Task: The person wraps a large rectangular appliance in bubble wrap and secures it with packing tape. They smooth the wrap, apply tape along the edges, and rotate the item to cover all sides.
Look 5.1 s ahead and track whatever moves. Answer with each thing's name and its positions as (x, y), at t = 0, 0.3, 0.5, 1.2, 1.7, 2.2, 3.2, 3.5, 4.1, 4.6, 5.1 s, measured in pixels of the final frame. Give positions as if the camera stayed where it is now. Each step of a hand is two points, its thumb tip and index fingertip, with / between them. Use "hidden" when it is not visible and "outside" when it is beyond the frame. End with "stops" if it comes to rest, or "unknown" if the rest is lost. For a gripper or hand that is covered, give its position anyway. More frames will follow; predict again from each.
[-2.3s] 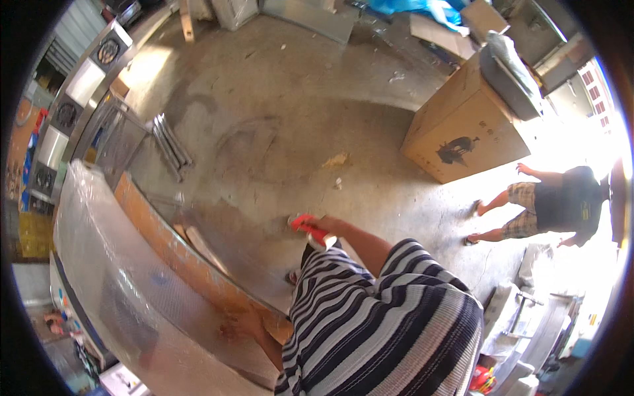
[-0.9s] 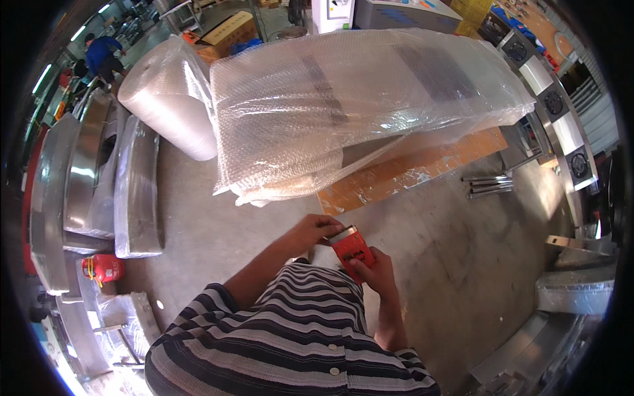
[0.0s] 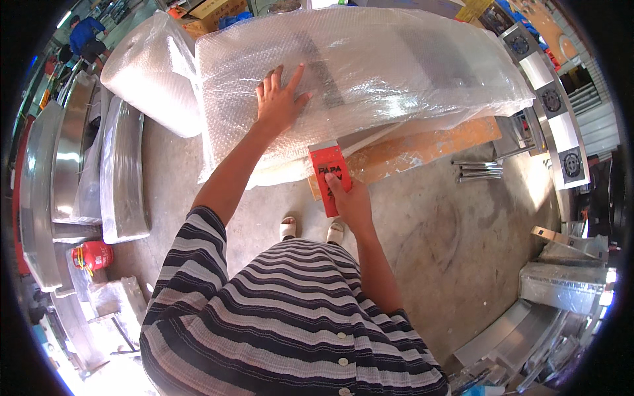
red packing tape dispenser: (331, 176) (334, 180) (340, 184) (339, 204) (323, 181) (339, 190) (302, 235) (287, 195) (286, 202) (298, 219) (296, 215)
left hand: (303, 94)/(300, 71) (302, 187)/(303, 168) (309, 174)/(307, 172) (302, 153)/(298, 155) (312, 182)/(317, 165) (305, 181)/(323, 160) (293, 209)/(296, 212) (268, 98)/(268, 92) (255, 135)/(261, 106) (272, 181)/(266, 182) (267, 174)/(261, 179)
right hand: (328, 176)/(329, 188) (333, 179)/(335, 188) (339, 186)/(339, 194) (338, 209)/(338, 210) (321, 183)/(323, 185) (330, 195)/(347, 197) (301, 245)/(314, 242) (284, 196)/(296, 203) (285, 203)/(291, 215) (295, 222)/(302, 228) (293, 220)/(301, 222)

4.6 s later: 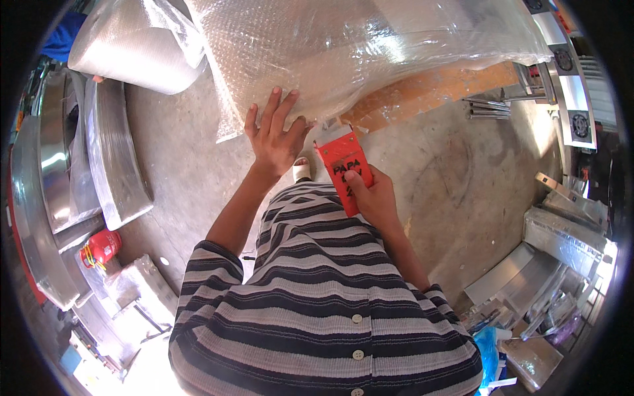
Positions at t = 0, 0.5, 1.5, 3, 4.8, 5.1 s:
red packing tape dispenser: (345, 166) (330, 160) (343, 143) (321, 212) (308, 195) (322, 216)
left hand: (308, 123)/(301, 125) (301, 116)/(295, 122) (324, 125)/(329, 133) (318, 184)/(317, 187) (259, 133)/(279, 119) (288, 187)/(295, 168)
right hand: (345, 172)/(349, 176) (329, 165)/(335, 167) (330, 142)/(348, 141) (319, 224)/(335, 201) (305, 189)/(315, 188) (318, 217)/(330, 227)

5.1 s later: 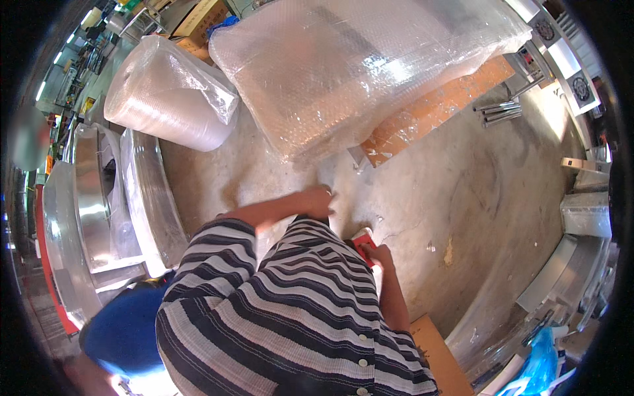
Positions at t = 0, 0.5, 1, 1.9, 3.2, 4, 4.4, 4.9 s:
red packing tape dispenser: (365, 246) (358, 237) (273, 213) (264, 155) (288, 168) (243, 196) (241, 198) (180, 100)
left hand: (331, 217)/(335, 200) (301, 184)/(303, 173) (236, 178)/(264, 172) (329, 109)/(351, 102) (281, 137)/(301, 154) (261, 177)/(284, 177) (233, 64)/(239, 39) (184, 78)/(196, 87)
right hand: (361, 246)/(373, 255) (365, 237)/(352, 238) (268, 214)/(267, 210) (255, 154)/(258, 170) (282, 162)/(283, 173) (237, 196)/(233, 204) (245, 195)/(240, 204) (173, 101)/(188, 116)

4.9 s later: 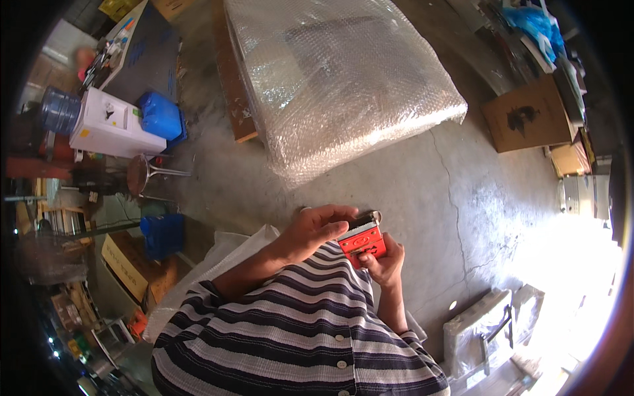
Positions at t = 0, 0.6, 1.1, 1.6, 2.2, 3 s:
red packing tape dispenser: (362, 241) (327, 197) (323, 200) (317, 190) (326, 195) (360, 242)
left hand: (343, 222)/(351, 210) (285, 92)/(285, 92) (310, 160)/(328, 139) (295, 185)/(318, 167) (298, 178)/(321, 165) (347, 211)/(343, 203)
right hand: (357, 254)/(368, 239) (325, 204)/(338, 207) (320, 205)/(330, 208) (313, 192)/(322, 184) (319, 196)/(332, 206) (357, 250)/(366, 247)

